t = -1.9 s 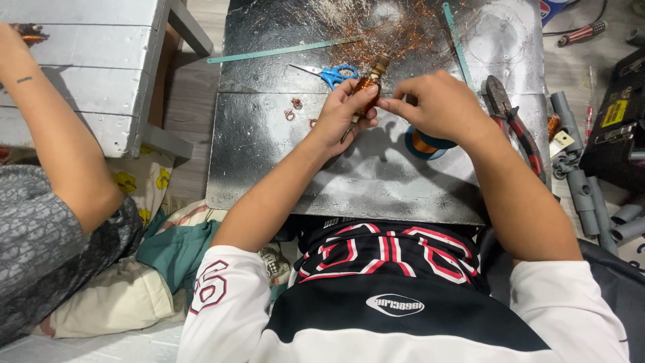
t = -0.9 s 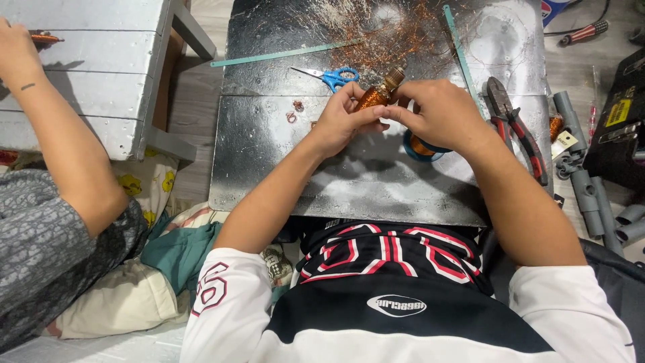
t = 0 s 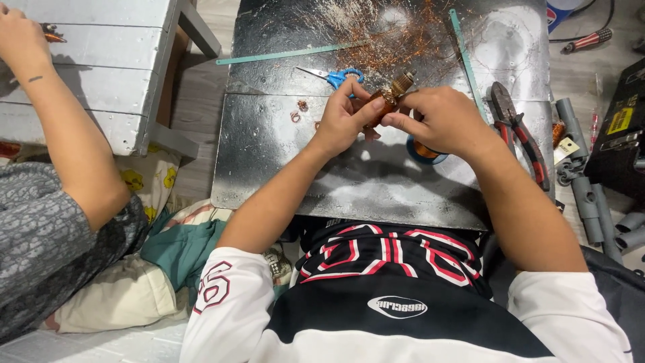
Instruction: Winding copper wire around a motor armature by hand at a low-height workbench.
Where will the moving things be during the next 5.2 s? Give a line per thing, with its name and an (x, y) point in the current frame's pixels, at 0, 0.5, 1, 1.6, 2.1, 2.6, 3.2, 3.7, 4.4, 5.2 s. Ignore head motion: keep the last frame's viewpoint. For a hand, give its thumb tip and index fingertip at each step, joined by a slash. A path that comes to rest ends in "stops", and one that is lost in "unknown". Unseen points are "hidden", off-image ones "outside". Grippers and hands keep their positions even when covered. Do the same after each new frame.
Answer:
copper-wound motor armature: (381, 103) (382, 106) (373, 106) (373, 101) (373, 101) (377, 104) (372, 101) (369, 99) (371, 97) (361, 93)
left hand: (379, 100)/(370, 97) (387, 113)/(374, 104) (374, 92)/(377, 102) (365, 83)/(377, 92) (362, 79)/(374, 94) (373, 85)/(376, 99) (363, 79)/(379, 90) (360, 75)/(369, 90) (367, 82)/(372, 88) (364, 85)/(363, 87)
right hand: (388, 115)/(406, 119) (387, 115)/(411, 122) (397, 111)/(408, 120) (390, 121)/(400, 121) (389, 118)/(401, 118) (388, 118)/(400, 117) (388, 111)/(397, 107) (388, 114)/(382, 98) (391, 113)/(404, 110) (426, 69)/(448, 88)

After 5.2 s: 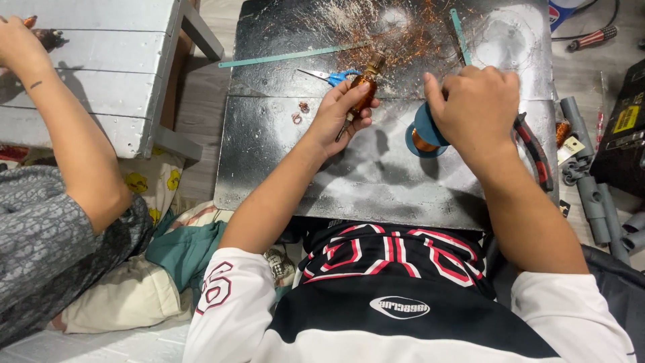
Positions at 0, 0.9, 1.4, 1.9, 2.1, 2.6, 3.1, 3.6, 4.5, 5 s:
copper-wound motor armature: (361, 95) (371, 100) (367, 99) (372, 105) (373, 103) (376, 104) (368, 100) (369, 99) (369, 96) (374, 103)
left hand: (364, 87)/(363, 89) (358, 78)/(378, 97) (368, 85)/(377, 97) (374, 90)/(378, 95) (375, 90)/(376, 92) (379, 96)/(375, 100) (368, 88)/(372, 90) (362, 83)/(372, 93) (359, 78)/(381, 94) (371, 89)/(384, 90)
right hand: (426, 71)/(448, 88) (394, 111)/(392, 107) (394, 112)/(390, 105) (394, 112)/(390, 102) (393, 113)/(391, 103) (394, 114)/(393, 108) (419, 98)/(427, 97) (396, 109)/(400, 107) (390, 113)/(396, 104) (398, 108)/(395, 97)

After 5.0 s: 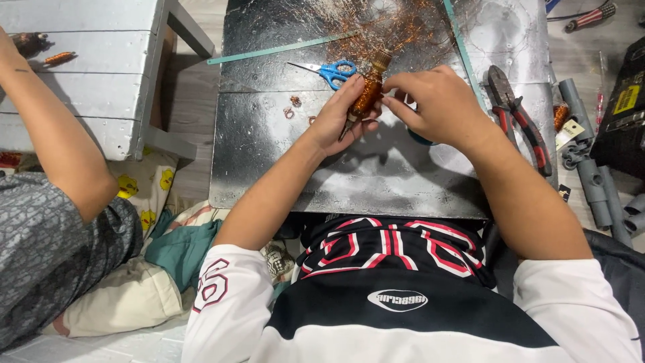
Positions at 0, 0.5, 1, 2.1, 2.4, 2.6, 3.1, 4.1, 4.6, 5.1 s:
copper-wound motor armature: (366, 96) (367, 96) (361, 96) (359, 102) (364, 109) (367, 114) (365, 124) (386, 97) (384, 101) (382, 104)
left hand: (363, 82)/(376, 82) (354, 74)/(369, 83) (358, 77)/(363, 89) (355, 80)/(369, 86) (360, 83)/(374, 96) (362, 90)/(375, 98) (367, 99)/(377, 111) (377, 114)/(382, 87) (380, 120)/(378, 88) (377, 115)/(377, 89)
right hand: (390, 101)/(387, 89) (388, 103)/(396, 107) (398, 79)/(413, 89) (389, 113)/(389, 107) (380, 113)/(391, 81) (377, 116)/(367, 78) (377, 125)/(363, 99) (390, 120)/(389, 83) (391, 125)/(385, 84) (379, 119)/(391, 87)

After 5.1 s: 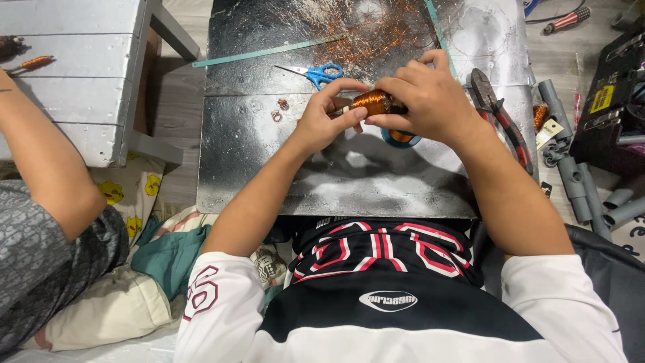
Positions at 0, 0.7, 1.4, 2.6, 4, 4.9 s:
copper-wound motor armature: (370, 104) (363, 107) (350, 92) (346, 85) (349, 87) (338, 83)
left hand: (365, 114)/(365, 89) (372, 115)/(375, 93) (339, 77)/(354, 88) (349, 83)/(354, 91) (337, 71)/(346, 74) (333, 73)/(344, 71)
right hand: (368, 118)/(379, 87) (366, 120)/(370, 84) (368, 105)/(390, 86) (497, 63)/(510, 82) (382, 98)/(395, 114) (374, 113)/(382, 109)

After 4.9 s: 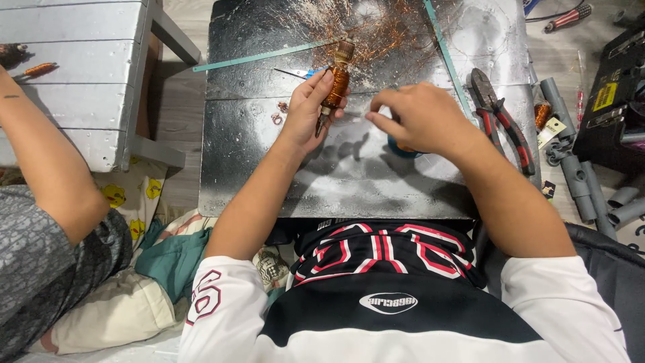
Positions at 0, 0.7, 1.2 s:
left hand: (330, 77)/(341, 74) (338, 83)/(344, 74) (342, 87)/(347, 81)
right hand: (372, 115)/(380, 112) (381, 93)/(395, 93) (386, 98)/(397, 98)

